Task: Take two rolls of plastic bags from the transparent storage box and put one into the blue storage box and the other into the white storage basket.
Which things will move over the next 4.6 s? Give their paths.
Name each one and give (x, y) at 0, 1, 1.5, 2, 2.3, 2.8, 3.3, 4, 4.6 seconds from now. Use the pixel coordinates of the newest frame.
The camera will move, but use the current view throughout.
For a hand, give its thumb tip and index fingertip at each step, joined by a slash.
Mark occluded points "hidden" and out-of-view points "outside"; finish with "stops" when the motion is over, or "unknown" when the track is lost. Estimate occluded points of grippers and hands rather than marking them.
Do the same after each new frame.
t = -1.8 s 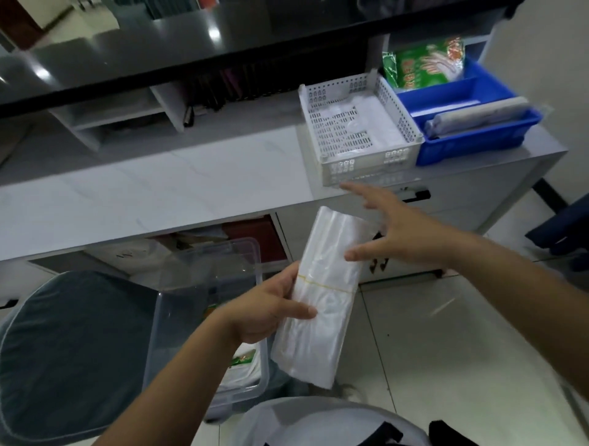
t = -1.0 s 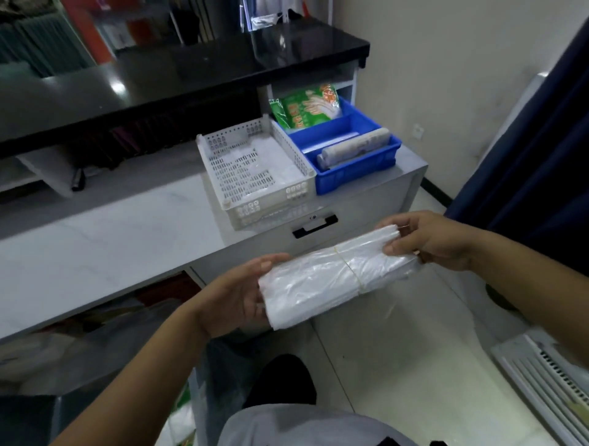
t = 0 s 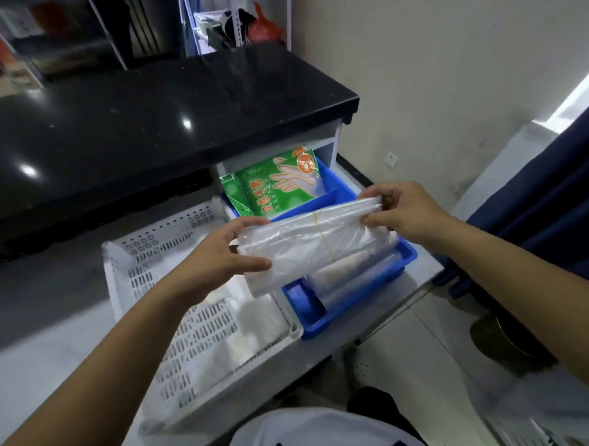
shiny translucent bundle of plastic bags: (315, 244) (310, 222) (306, 221) stops
left hand: (270, 263)/(270, 222) (283, 232)/(281, 212) (280, 224)/(279, 210) (285, 225)/(270, 198) (287, 236)/(255, 211) (314, 389)/(249, 392) outside outside outside
right hand: (363, 222)/(354, 203) (336, 203)/(325, 199) (327, 195)/(319, 198) (324, 214)/(310, 185) (320, 216)/(306, 191) (319, 339)/(279, 307) outside outside outside

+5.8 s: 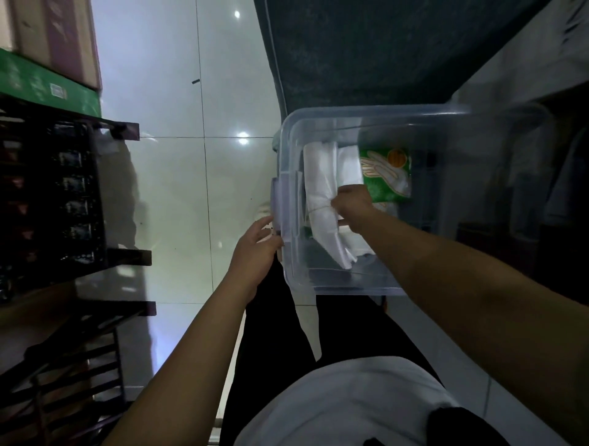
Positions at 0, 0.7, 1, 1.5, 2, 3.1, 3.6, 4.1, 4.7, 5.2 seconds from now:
white rubber-banded roll of plastic bags: (324, 204) (412, 255) (493, 388) hidden hidden outside outside outside outside outside
left hand: (282, 233)/(276, 212) (438, 196)/(480, 117) unknown
right hand: (336, 206)/(331, 202) (453, 289)/(429, 249) outside/(534, 402) outside outside outside outside outside outside outside

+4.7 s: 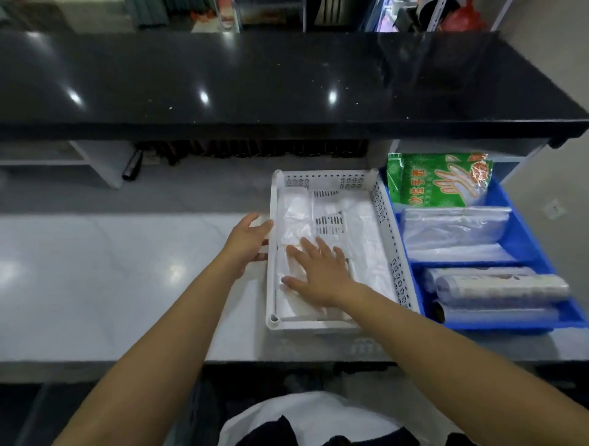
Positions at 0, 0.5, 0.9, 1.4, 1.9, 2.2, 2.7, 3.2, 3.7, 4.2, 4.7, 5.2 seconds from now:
flat white rubber-banded roll of plastic bags: outside outside outside outside outside outside outside (171, 395) (324, 339) (312, 221) (297, 253) (296, 255)
left hand: (271, 218)/(261, 213) outside outside outside outside outside outside outside/(155, 412) (316, 314)/(305, 271) (295, 160)/(292, 150) (287, 205)/(303, 178) (324, 218)/(322, 195)
right hand: (283, 274)/(289, 245) outside/(192, 417) outside outside outside outside outside/(60, 433) (158, 386)/(147, 374) (346, 351)/(331, 327) (338, 277)/(330, 259) (315, 295)/(310, 284) (296, 306)/(294, 259)

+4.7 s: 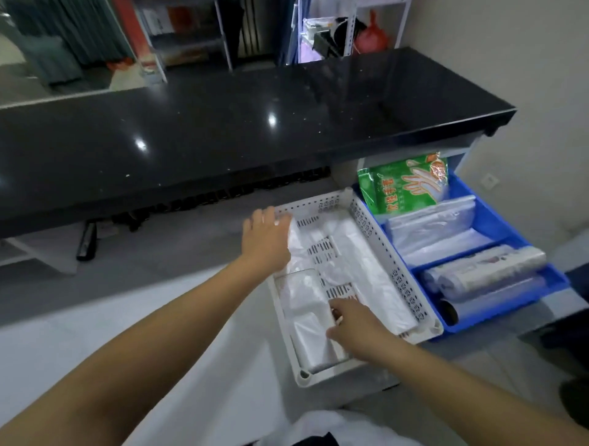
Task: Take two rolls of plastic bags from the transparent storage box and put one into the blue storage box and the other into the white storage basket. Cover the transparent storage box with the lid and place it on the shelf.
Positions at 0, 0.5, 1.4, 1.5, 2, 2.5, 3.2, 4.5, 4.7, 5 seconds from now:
left hand: (278, 244)/(287, 212) (317, 247)/(307, 224) (313, 248)/(301, 223) (302, 264)/(283, 240) outside outside outside outside unknown
right hand: (334, 330)/(324, 319) (318, 348)/(302, 298) (319, 383)/(306, 338) (336, 403)/(316, 353) outside outside outside outside outside outside

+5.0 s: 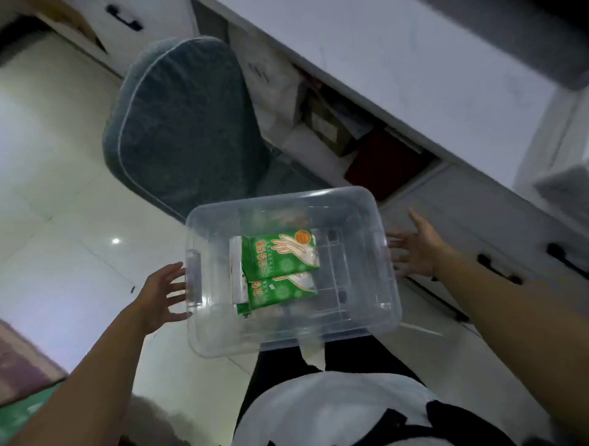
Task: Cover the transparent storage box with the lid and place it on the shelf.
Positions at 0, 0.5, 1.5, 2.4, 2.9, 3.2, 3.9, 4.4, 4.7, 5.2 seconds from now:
transparent storage box: (293, 271) (437, 315) outside outside outside outside outside outside outside outside
left hand: (183, 266)/(195, 273) (377, 254)/(375, 262) outside outside outside outside outside outside outside outside
right hand: (408, 211)/(381, 238) outside outside outside outside outside outside outside outside outside

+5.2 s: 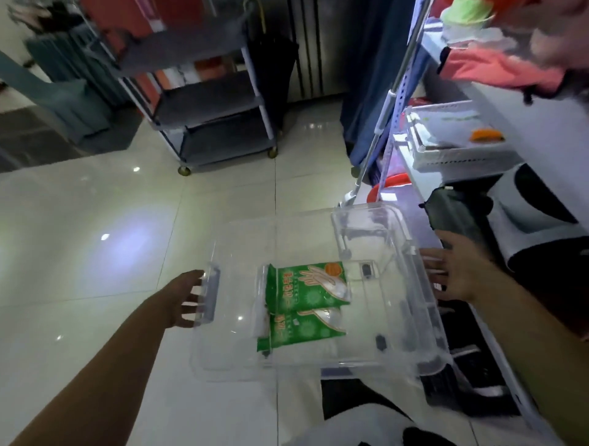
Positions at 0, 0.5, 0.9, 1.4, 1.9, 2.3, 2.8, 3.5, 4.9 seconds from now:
transparent storage box: (315, 296) (319, 207) (319, 213) (313, 260) (341, 285) stops
transparent box lid: hidden hidden hidden (432, 236) (432, 236) (432, 236) (432, 236) (394, 240) (353, 258)
left hand: (206, 275)/(211, 290) (261, 164)/(261, 178) (306, 166)/(303, 174) (319, 217)/(314, 219) (345, 244)/(343, 244) (348, 244)/(353, 245) (388, 240)/(404, 231) (370, 239)/(370, 238) (339, 214)/(343, 209)
right hand: (428, 234)/(409, 255) (423, 196)/(398, 217) (380, 253)/(361, 260) (341, 304)/(329, 313) (364, 332)/(357, 336) (347, 316)/(366, 332) (347, 317)/(365, 332) (349, 320)/(365, 331) (340, 305)/(350, 315)

